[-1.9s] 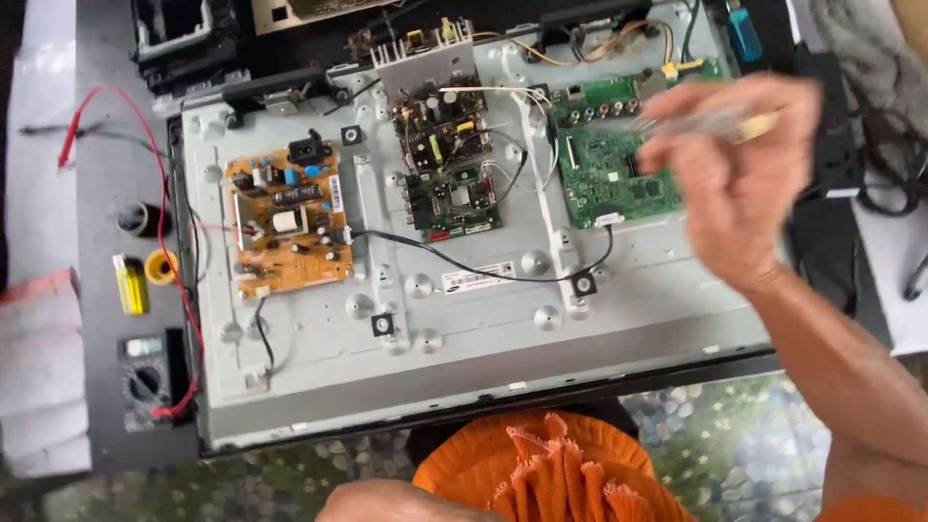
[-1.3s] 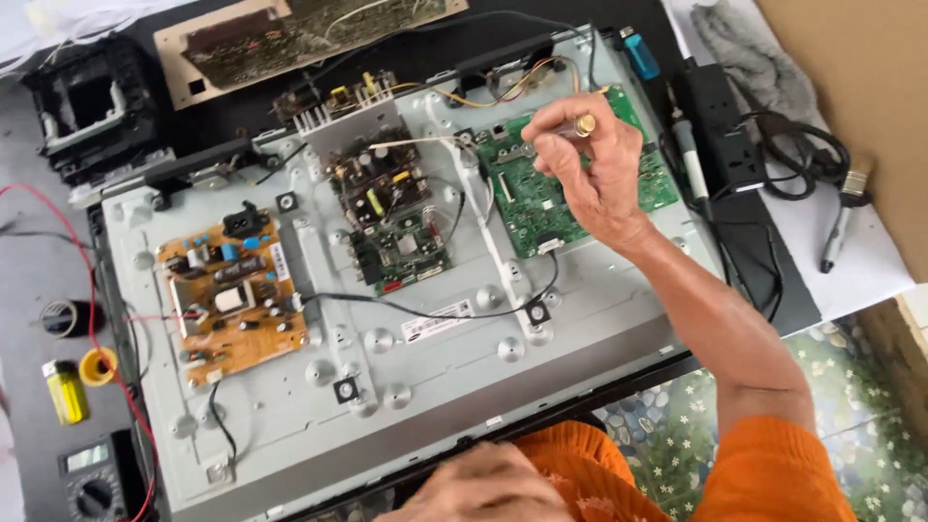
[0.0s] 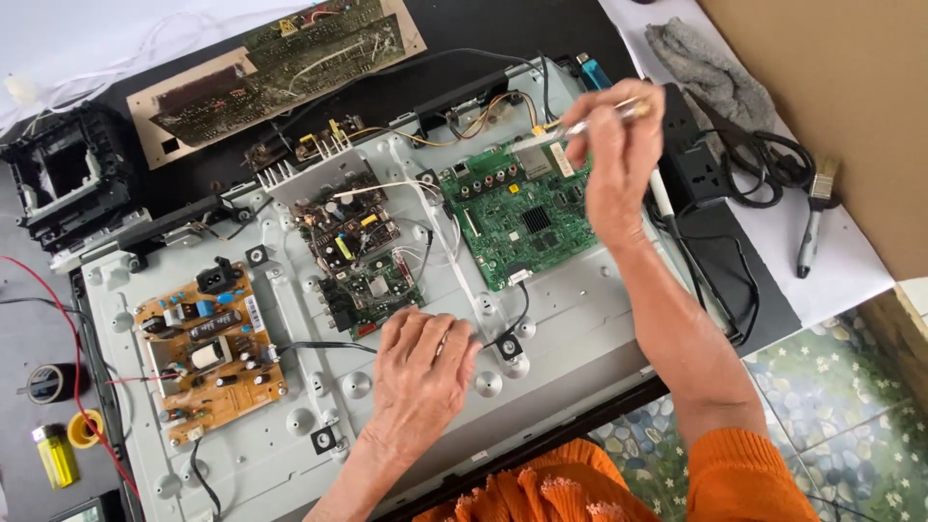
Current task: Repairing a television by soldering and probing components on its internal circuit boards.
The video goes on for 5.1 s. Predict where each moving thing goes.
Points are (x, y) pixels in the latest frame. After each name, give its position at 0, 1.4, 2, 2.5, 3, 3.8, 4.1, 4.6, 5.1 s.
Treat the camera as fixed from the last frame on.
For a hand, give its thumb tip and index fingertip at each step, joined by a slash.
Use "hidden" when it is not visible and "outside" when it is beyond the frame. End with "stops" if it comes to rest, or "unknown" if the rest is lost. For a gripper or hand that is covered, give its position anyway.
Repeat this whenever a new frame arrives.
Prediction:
clear-handled tester screwdriver: (583, 128) (525, 162) (509, 177) (521, 173) (523, 170) (527, 179) (526, 180) (514, 173) (512, 192)
left hand: (475, 338)/(467, 324) (451, 326)/(446, 310) (459, 330)/(455, 310) (493, 353)/(475, 300) (500, 358)/(477, 299) stops
right hand: (603, 111)/(611, 102) (515, 176)/(544, 142) (494, 189)/(506, 160) (494, 185)/(503, 166) (496, 179)/(508, 158) (506, 182)/(515, 169) (508, 182)/(514, 173) (513, 182)/(515, 162) (500, 197)/(495, 189)

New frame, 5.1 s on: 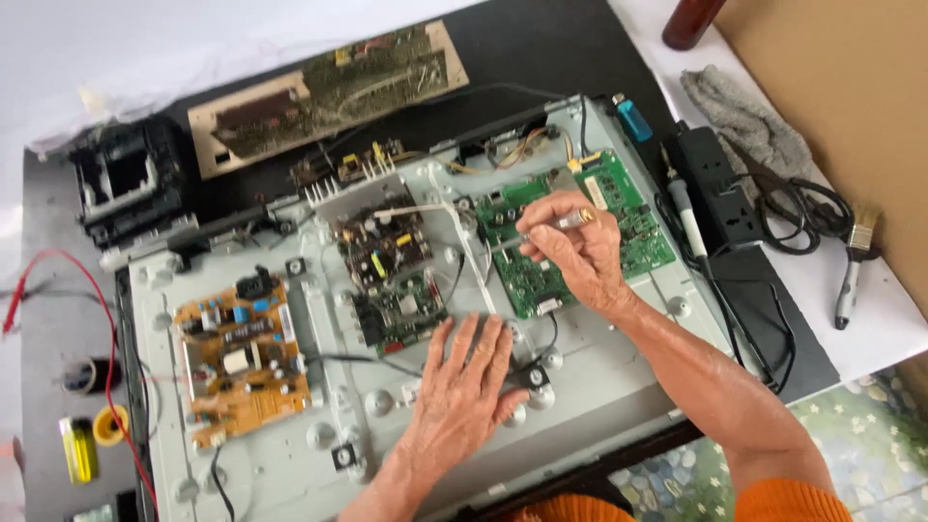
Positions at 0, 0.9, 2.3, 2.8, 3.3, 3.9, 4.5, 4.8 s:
clear-handled tester screwdriver: (548, 229) (524, 237) (556, 125) (544, 137) (554, 133) (636, 104) (624, 114) (638, 108)
right hand: (537, 233)/(532, 225) (528, 244)/(526, 228) (551, 122)/(551, 115) (525, 140)/(526, 130) (542, 129)/(537, 129) (618, 93)/(617, 97) (611, 104)/(615, 119) (616, 101)/(620, 114)

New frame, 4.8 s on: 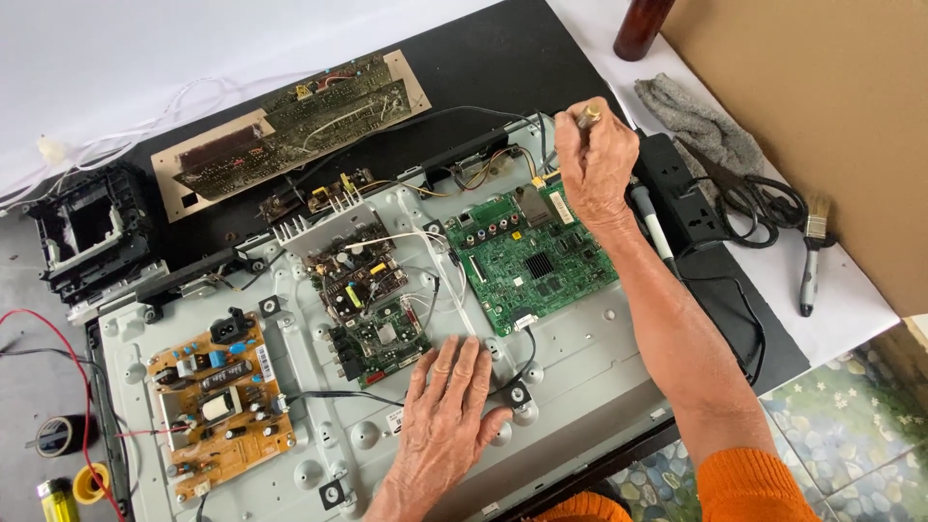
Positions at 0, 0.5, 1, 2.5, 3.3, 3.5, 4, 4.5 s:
clear-handled tester screwdriver: (583, 123) (582, 124) (588, 119) (578, 116) (360, 275) (370, 264) (388, 254) (412, 240)
left hand: (510, 409)/(486, 352) (510, 410)/(485, 354) (510, 410)/(485, 355) (506, 405)/(480, 352) (315, 334)/(314, 325) (333, 311)/(326, 309) (383, 353)/(380, 343) (365, 328)/(371, 325)
right hand: (561, 117)/(566, 130) (564, 115)/(570, 129) (574, 111)/(581, 123) (597, 99)/(599, 93) (351, 281)/(350, 259) (354, 267)/(356, 252) (373, 253)/(375, 242) (406, 235)/(414, 225)

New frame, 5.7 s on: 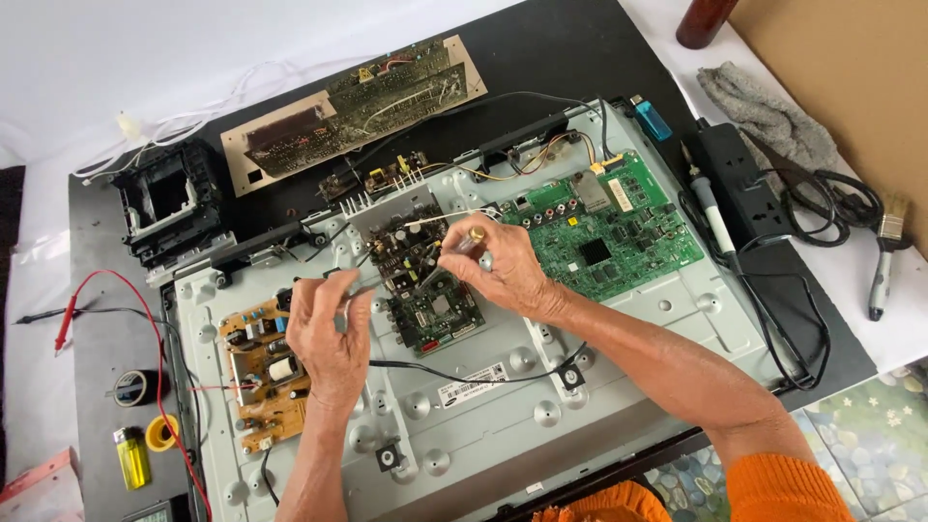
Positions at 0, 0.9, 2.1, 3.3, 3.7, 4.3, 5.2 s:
clear-handled tester screwdriver: (455, 255) (485, 221) (451, 233) (423, 251) (421, 252) (427, 256) (448, 248)
left hand: (355, 284)/(358, 270) (364, 286)/(368, 280) (383, 302)/(385, 324) (387, 297)/(382, 301) (385, 294)/(377, 288) (387, 296)/(380, 287) (377, 300)/(382, 291)
right hand: (440, 255)/(445, 243) (459, 226)/(468, 224) (440, 240)/(440, 225) (429, 264)/(419, 253) (424, 264)/(413, 253) (424, 269)/(417, 254) (440, 253)/(439, 237)

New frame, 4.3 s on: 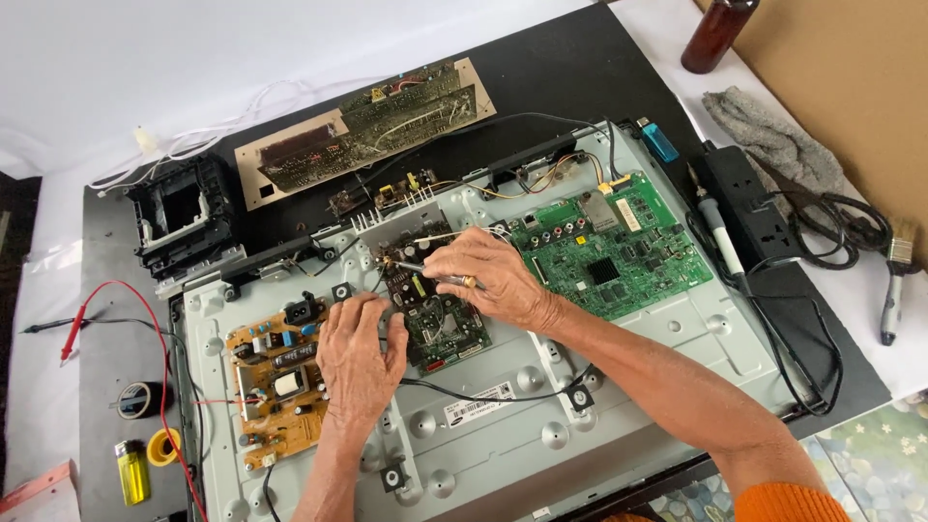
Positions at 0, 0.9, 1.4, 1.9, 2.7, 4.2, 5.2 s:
clear-handled tester screwdriver: (435, 274) (455, 266) (479, 257) (481, 261) (480, 262) (500, 244) (492, 253)
left hand: (395, 313)/(388, 304) (385, 316)/(390, 308) (381, 320)/(392, 307) stops
right hand: (432, 286)/(425, 272) (447, 272)/(447, 256) (460, 258)/(471, 230) (464, 261)/(470, 233) (462, 261)/(467, 234) (480, 246)/(488, 221) (477, 251)/(483, 227)

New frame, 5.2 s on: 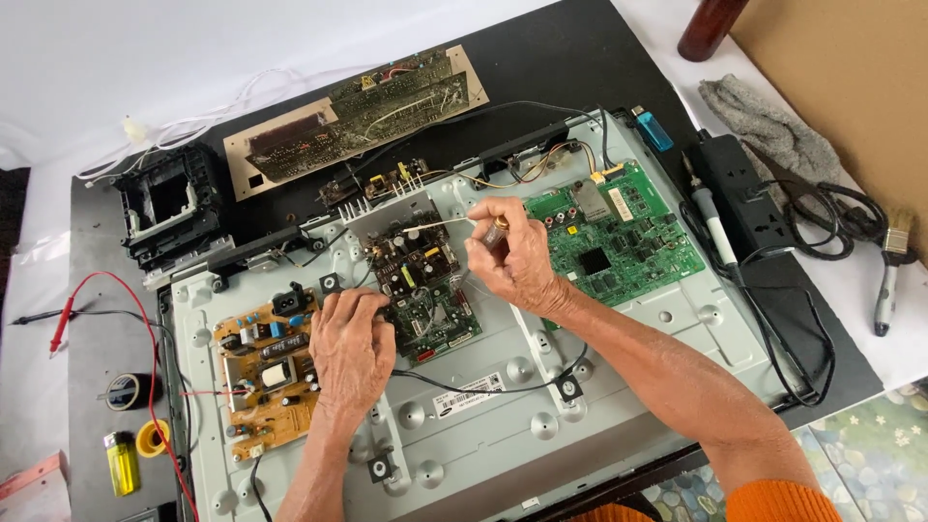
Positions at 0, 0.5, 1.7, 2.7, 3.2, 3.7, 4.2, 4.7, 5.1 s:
clear-handled tester screwdriver: (487, 241) (489, 239) (489, 238) (494, 239) (490, 239) (492, 236) (462, 258) stops
right hand: (472, 238)/(478, 214) (473, 239)/(477, 217) (471, 236)/(477, 215) (472, 235)/(479, 216) (473, 235)/(478, 219) (466, 235)/(476, 217) (446, 256)/(460, 232) stops

